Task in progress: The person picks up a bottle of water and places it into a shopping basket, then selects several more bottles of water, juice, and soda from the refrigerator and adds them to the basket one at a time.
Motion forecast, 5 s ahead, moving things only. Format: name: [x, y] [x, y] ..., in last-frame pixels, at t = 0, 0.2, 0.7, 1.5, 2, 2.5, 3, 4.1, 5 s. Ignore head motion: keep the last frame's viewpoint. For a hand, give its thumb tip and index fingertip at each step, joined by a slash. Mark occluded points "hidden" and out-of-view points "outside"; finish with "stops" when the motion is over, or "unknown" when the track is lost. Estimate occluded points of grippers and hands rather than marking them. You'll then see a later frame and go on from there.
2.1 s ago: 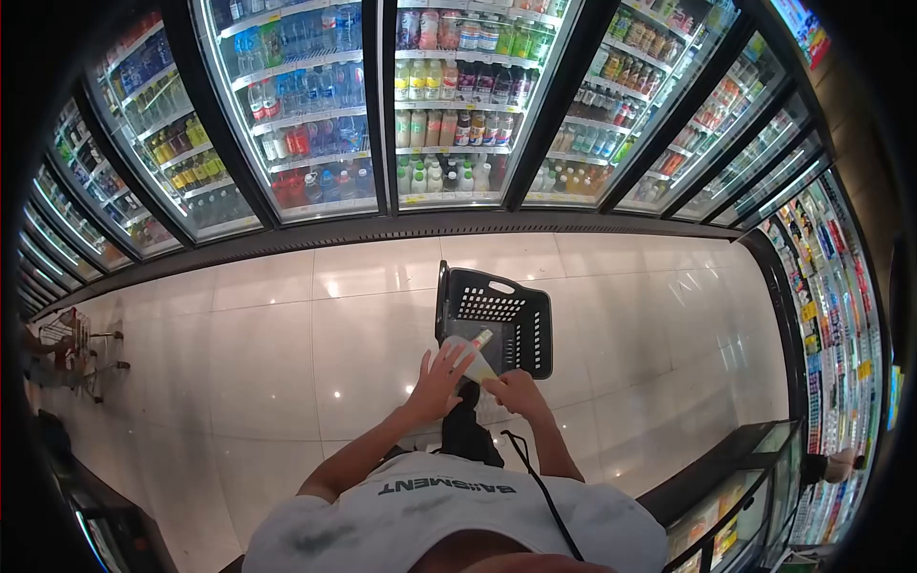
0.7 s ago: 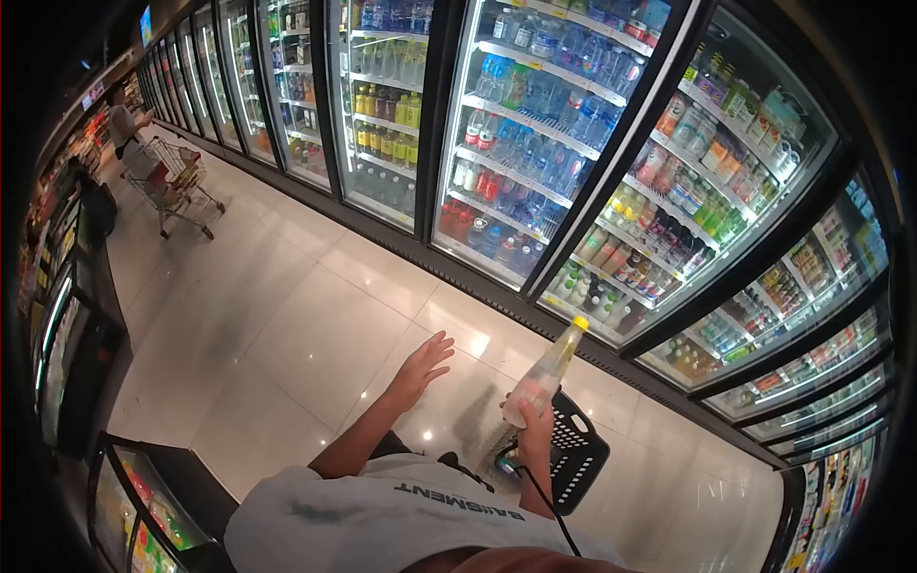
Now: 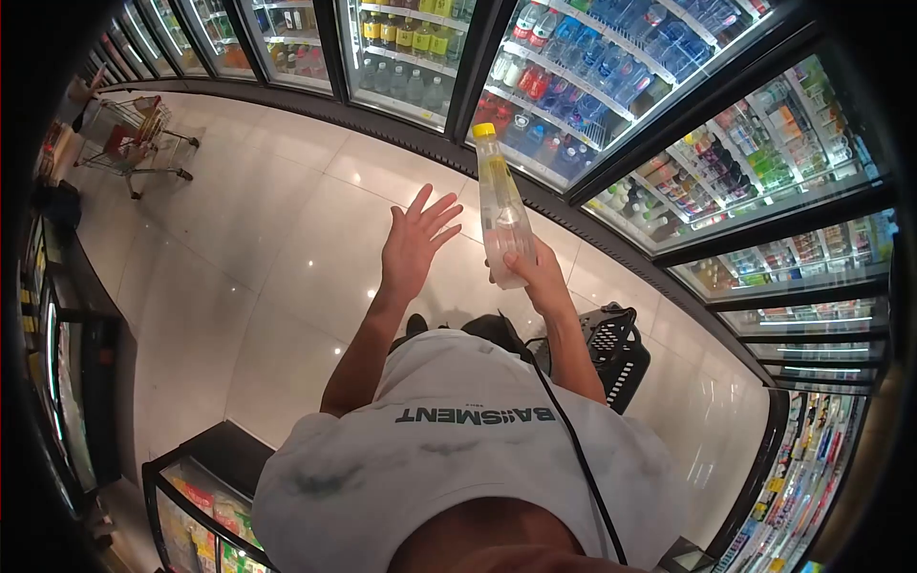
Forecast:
clear bottle with yellow cap: [503, 212] [451, 199] [363, 126] [286, 83] [256, 44] [262, 22] outside outside outside
black-framed glass fridge door: [405, 43] [405, 43] [405, 43] [405, 43] outside outside outside outside outside
left hand: [392, 204]/[433, 187] [391, 191]/[420, 180] [370, 122]/[366, 122] [286, 69]/[290, 71] [261, 34]/[261, 35] [267, 18]/[268, 17] outside outside [300, 41]/[310, 38]
right hand: [507, 253]/[498, 239] [455, 239]/[456, 220] [375, 154]/[387, 132] outside outside outside [264, 33]/[274, 30] [264, 11]/[265, 8] [318, 23]/[326, 22]

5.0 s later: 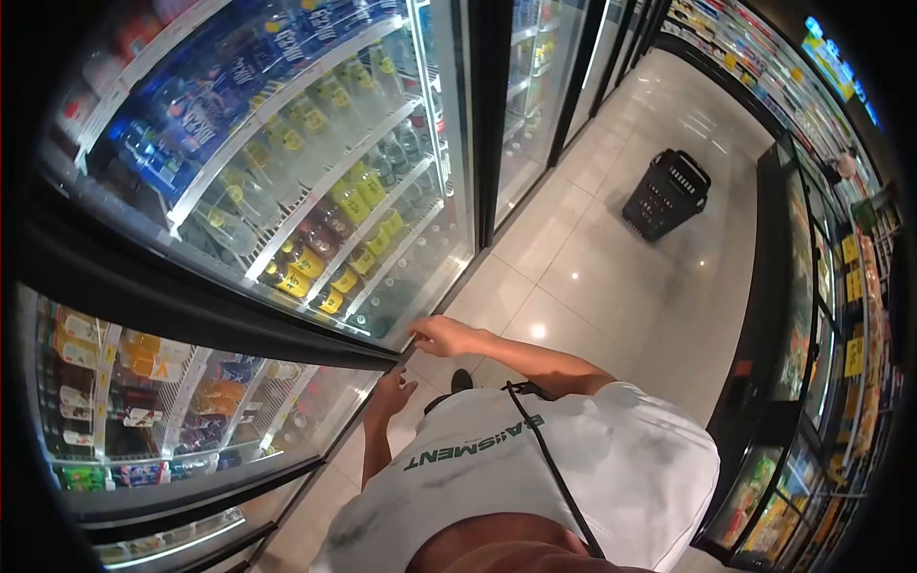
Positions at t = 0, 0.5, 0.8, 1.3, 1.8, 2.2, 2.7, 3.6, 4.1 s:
black-framed glass fridge door: [322, 179] [394, 172] stops
left hand: [414, 384]/[403, 370] [562, 290]/[548, 271] [669, 271]/[662, 254] [683, 223]/[676, 212] [701, 161]/[705, 147] [696, 165]/[693, 152] [685, 157]/[675, 148] [681, 157]/[672, 152] [679, 159]/[670, 154]
right hand: [420, 345]/[414, 335] [668, 412]/[667, 413] [664, 413]/[661, 414] [678, 363]/[675, 365] [724, 290]/[721, 292] [724, 300]/[727, 301] [721, 198]/[720, 201] [644, 220]/[655, 224] [652, 206]/[655, 210]

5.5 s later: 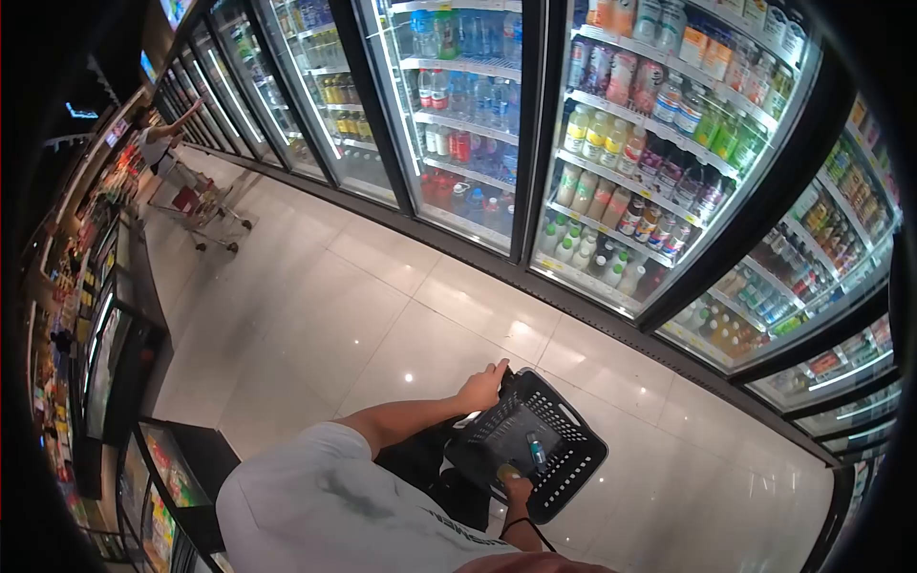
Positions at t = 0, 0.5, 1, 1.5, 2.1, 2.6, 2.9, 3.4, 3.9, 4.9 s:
water bottle with teal label: [536, 451] [536, 451] [536, 451] [535, 448] [518, 444] [523, 481] [412, 467] [341, 441] [353, 480] [237, 308]
yellow drink bottle with white cap: [509, 474] [514, 468] [522, 430] [524, 412] [524, 412] [524, 412] hidden hidden hidden hidden
left hand: [495, 390]/[504, 361] [494, 387]/[505, 359] [508, 384]/[514, 361] [504, 383]/[510, 358] [500, 380]/[516, 359] [484, 401]/[493, 361] [406, 385]/[429, 390] [321, 419]/[334, 435] [308, 476]/[326, 475] [220, 305]/[234, 303]
right hand: [507, 474]/[516, 482] [505, 463]/[515, 474] [512, 435]/[517, 440] [531, 458]/[542, 460] [510, 445]/[500, 452] [511, 487]/[508, 503] [388, 498]/[418, 501] [322, 477]/[352, 452] [336, 476]/[348, 467] [222, 313]/[241, 305]

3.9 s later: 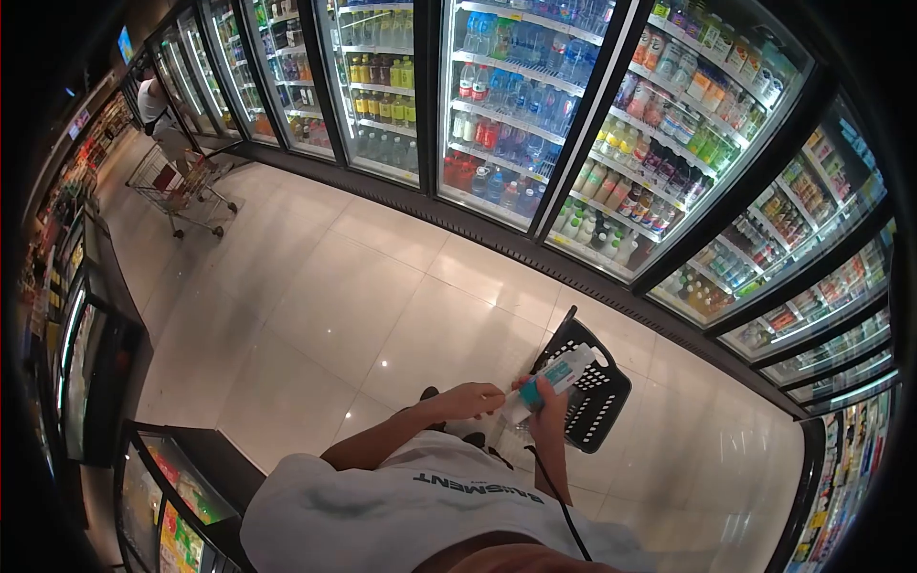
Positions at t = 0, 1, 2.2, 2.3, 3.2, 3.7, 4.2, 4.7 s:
water bottle with teal label: [549, 382] [352, 257] [347, 184] [337, 178] [314, 178] [365, 231] [473, 277] [582, 339]
left hand: [500, 397]/[504, 397] [324, 257]/[336, 256] [338, 176]/[345, 173] [328, 170]/[336, 168] [309, 176]/[317, 167] [362, 227]/[369, 217] [467, 284]/[484, 274] [580, 313]/[596, 305]
right hand: [539, 381]/[538, 375] [334, 263]/[354, 256] [337, 200]/[356, 190] [328, 195]/[346, 183] [305, 189]/[324, 175] [380, 257]/[406, 249] [451, 287]/[489, 277] [573, 333]/[594, 346]

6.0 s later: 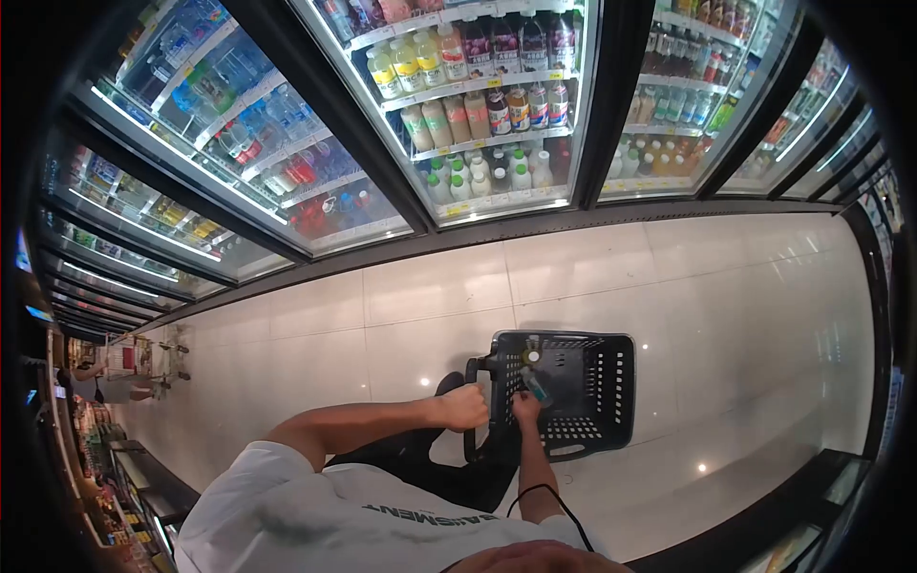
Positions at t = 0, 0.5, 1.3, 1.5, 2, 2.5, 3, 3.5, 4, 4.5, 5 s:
black shopping basket: [559, 393] [556, 398] [624, 333] [634, 326] [665, 298] [728, 282] [771, 274] [830, 209] stops
water bottle with teal label: [534, 385] [593, 326] stops
left hand: [463, 420]/[463, 416] [448, 405]/[452, 400] [609, 416]/[606, 408] [622, 400]/[618, 392] [678, 385]/[674, 384] [739, 353]/[733, 346] [764, 310]/[753, 313] [774, 184]/[769, 183] [833, 134]/[831, 132] unknown
right hand: [515, 392]/[521, 393] [447, 428]/[462, 423] [645, 427]/[652, 412] [671, 415]/[682, 393] [779, 371]/[776, 369] [833, 199]/[830, 193] unknown

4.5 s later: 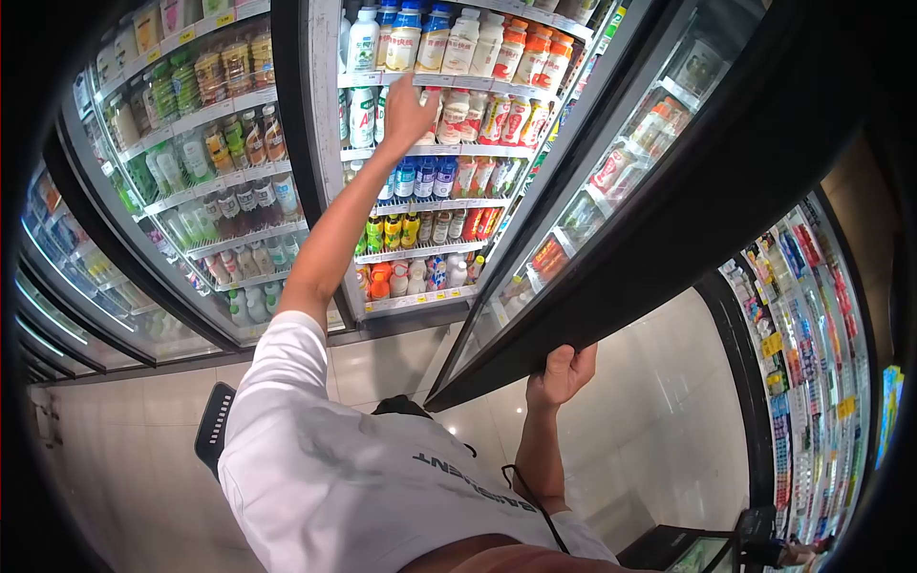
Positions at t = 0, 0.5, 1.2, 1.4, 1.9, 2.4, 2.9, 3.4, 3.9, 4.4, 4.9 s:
black-framed glass fridge door: [638, 201] [644, 184] [470, 138] [438, 162] [390, 232] [317, 272] [329, 229] [445, 182] [517, 225] [621, 185] [536, 112]
white bottle with blue cap: [404, 39] [408, 35] [221, 241] [219, 378] [204, 432] [267, 446] [265, 437] hidden hidden hidden hidden
white bottle with green cap: [362, 117] [362, 117] [362, 117] [362, 117] [362, 117] [362, 117] [362, 117] [362, 117] [362, 117] [362, 116] [385, 119]
left hand: [435, 94]/[412, 76] [425, 32]/[396, 15] [248, 241]/[212, 228] [212, 368]/[198, 363] [191, 422]/[183, 430] [268, 440]/[261, 447] [279, 439]/[285, 442] [227, 401]/[223, 396] [382, 192]/[367, 177] [382, 108]/[342, 94] [388, 125]/[378, 109]
right hand: [569, 348]/[567, 312] [499, 325]/[511, 308] [358, 212]/[370, 202] [320, 170]/[348, 173] [355, 115]/[387, 117] [324, 133]/[344, 129] [335, 124]/[354, 122] [329, 171]/[351, 180] [472, 308]/[480, 304] [472, 312]/[479, 314] [400, 264]/[405, 260]

